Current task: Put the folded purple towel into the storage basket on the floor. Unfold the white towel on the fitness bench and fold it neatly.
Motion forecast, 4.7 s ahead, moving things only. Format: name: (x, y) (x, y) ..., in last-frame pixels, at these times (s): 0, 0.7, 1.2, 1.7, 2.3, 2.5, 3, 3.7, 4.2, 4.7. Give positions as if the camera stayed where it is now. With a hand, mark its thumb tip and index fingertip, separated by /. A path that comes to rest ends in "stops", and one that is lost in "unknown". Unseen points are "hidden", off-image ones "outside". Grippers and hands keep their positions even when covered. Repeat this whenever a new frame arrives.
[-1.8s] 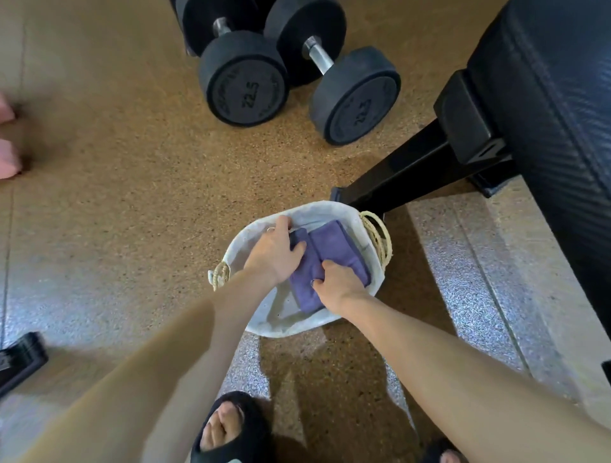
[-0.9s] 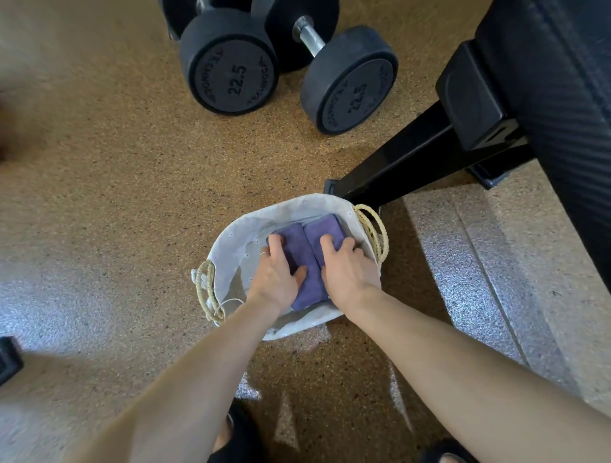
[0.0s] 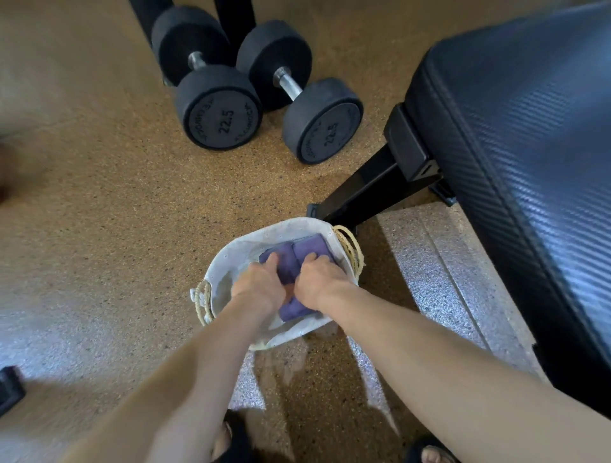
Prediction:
folded purple towel: (295, 267) (322, 303) stops

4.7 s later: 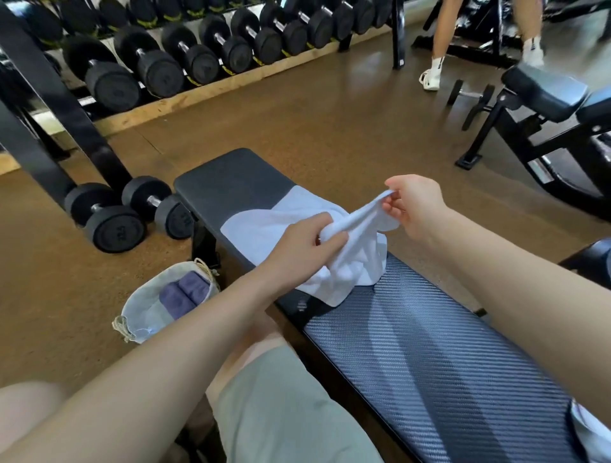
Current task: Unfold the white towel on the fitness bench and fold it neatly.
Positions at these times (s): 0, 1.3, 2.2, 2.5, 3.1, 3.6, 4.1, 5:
white towel: (315, 243) (346, 282) (336, 279) (321, 269) (295, 247) (303, 254) (312, 266) (318, 274)
left hand: (342, 234)/(321, 245) (308, 286)/(281, 286) (243, 232)/(232, 249) (232, 228)/(221, 235) (199, 222)/(193, 221) (221, 227)/(212, 235) (276, 290)/(272, 298) (295, 329)/(292, 326)
right hand: (387, 187)/(389, 186) (398, 258)/(402, 259) (332, 206)/(340, 194) (311, 191)/(311, 196) (294, 168)/(293, 171) (304, 188)/(309, 185) (389, 252)/(398, 250) (417, 256)/(434, 270)

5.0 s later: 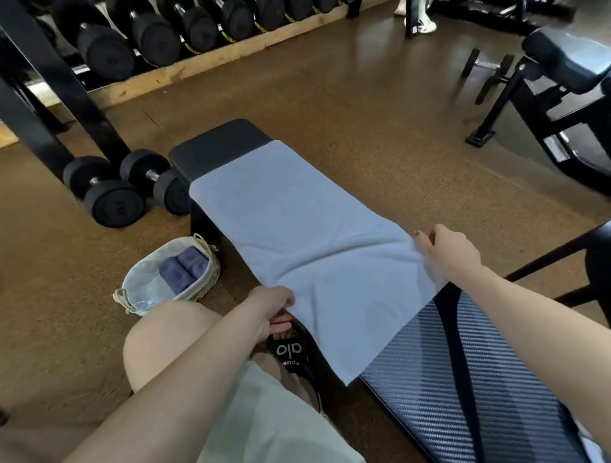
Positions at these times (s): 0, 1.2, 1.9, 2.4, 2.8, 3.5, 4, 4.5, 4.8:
left hand: (290, 304)/(287, 301) (380, 376)/(372, 367) (320, 278)/(322, 243) (340, 258)/(344, 226) (363, 277)/(365, 235) (371, 401)/(396, 330) (339, 356)/(342, 327) (319, 385)/(326, 390) (348, 404)/(340, 396)
right hand: (417, 232)/(435, 247) (447, 263)/(453, 267) (383, 281)/(399, 257) (375, 258)/(389, 239) (406, 247)/(415, 247) (408, 269)/(413, 249) (381, 294)/(382, 270) (374, 292)/(377, 270) (374, 290)/(377, 267)

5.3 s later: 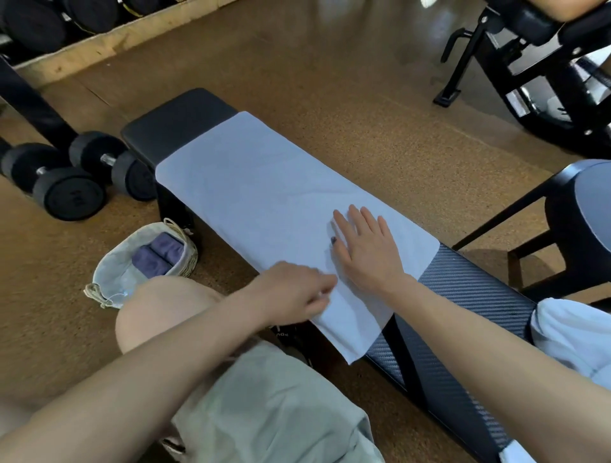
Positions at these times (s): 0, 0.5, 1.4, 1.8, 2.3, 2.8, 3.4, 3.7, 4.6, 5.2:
white towel: (294, 221) (295, 230) (283, 219) (272, 210) (271, 210) (279, 216) (286, 214) (290, 215) (273, 198) (241, 173)
left hand: (332, 300)/(322, 294) (292, 239)/(285, 200) (217, 175)/(209, 155) (197, 160)/(198, 147) (183, 158)/(175, 140) (268, 200)/(262, 163) (350, 341)/(360, 274) (333, 351)/(353, 318) (285, 246)/(285, 244) (163, 142)/(167, 141)
right hand: (338, 237)/(340, 213) (306, 207)/(312, 198) (251, 144)/(257, 130) (235, 128)/(244, 113) (229, 123)/(239, 107) (296, 165)/(298, 151) (409, 219)/(406, 223) (417, 226)/(418, 229) (388, 176)/(390, 169) (272, 96)/(270, 98)

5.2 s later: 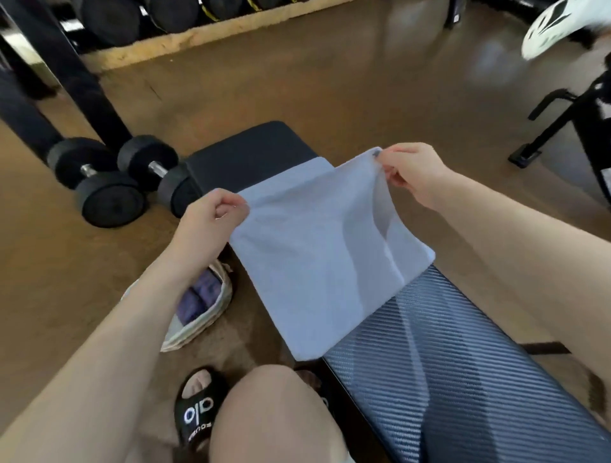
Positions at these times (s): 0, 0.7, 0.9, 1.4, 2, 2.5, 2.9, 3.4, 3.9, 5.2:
white towel: (327, 253) (314, 245) (310, 239) (311, 244) (311, 246) (312, 247) (312, 244) (304, 237) (317, 244) (369, 125)
left hand: (244, 205)/(249, 205) (219, 203)/(227, 201) (210, 190)/(220, 188) (207, 196)/(212, 197) (219, 211)/(210, 208) (209, 217)/(207, 214) (214, 210)/(205, 206) (274, 275)/(270, 274) (276, 306)/(277, 296) (246, 66)/(257, 47)
right hand: (379, 163)/(376, 165) (337, 152)/(337, 162) (345, 145)/(342, 151) (329, 153)/(328, 159) (326, 151)/(322, 153) (321, 151)/(315, 153) (332, 150)/(333, 151) (385, 219)/(399, 231) (413, 257)/(428, 260) (516, 68)/(530, 63)

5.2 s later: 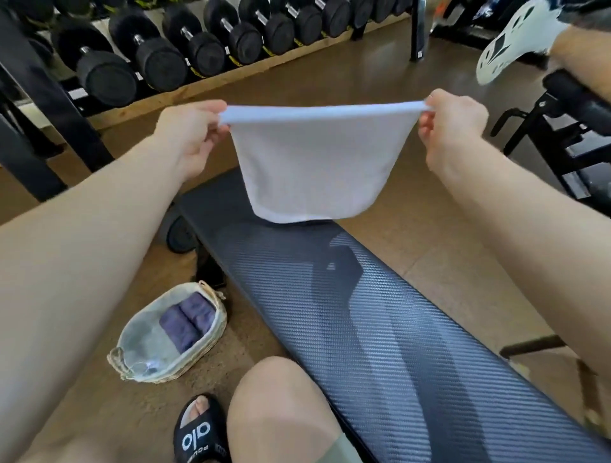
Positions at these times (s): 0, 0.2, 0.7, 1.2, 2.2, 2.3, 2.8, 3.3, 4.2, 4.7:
white towel: (320, 160) (349, 166) (302, 278) (304, 279) (308, 275) (308, 267) (302, 267) (308, 272) (234, 266) (315, 289)
left hand: (217, 124)/(225, 109) (232, 142)/(242, 126) (195, 286)/(211, 279) (262, 227)/(268, 207) (271, 186)/(267, 187) (263, 180)/(260, 180) (214, 181)/(210, 182) (204, 188)/(208, 185) (127, 130)/(132, 130) (287, 198)/(301, 199)
right hand: (426, 109)/(433, 105) (442, 148)/(449, 147) (345, 359)/(352, 374) (368, 239)/(380, 234) (383, 227)/(389, 236) (388, 222)/(390, 231) (411, 213)/(419, 221) (434, 203)/(426, 211) (346, 250)/(350, 255) (409, 287)/(413, 294)

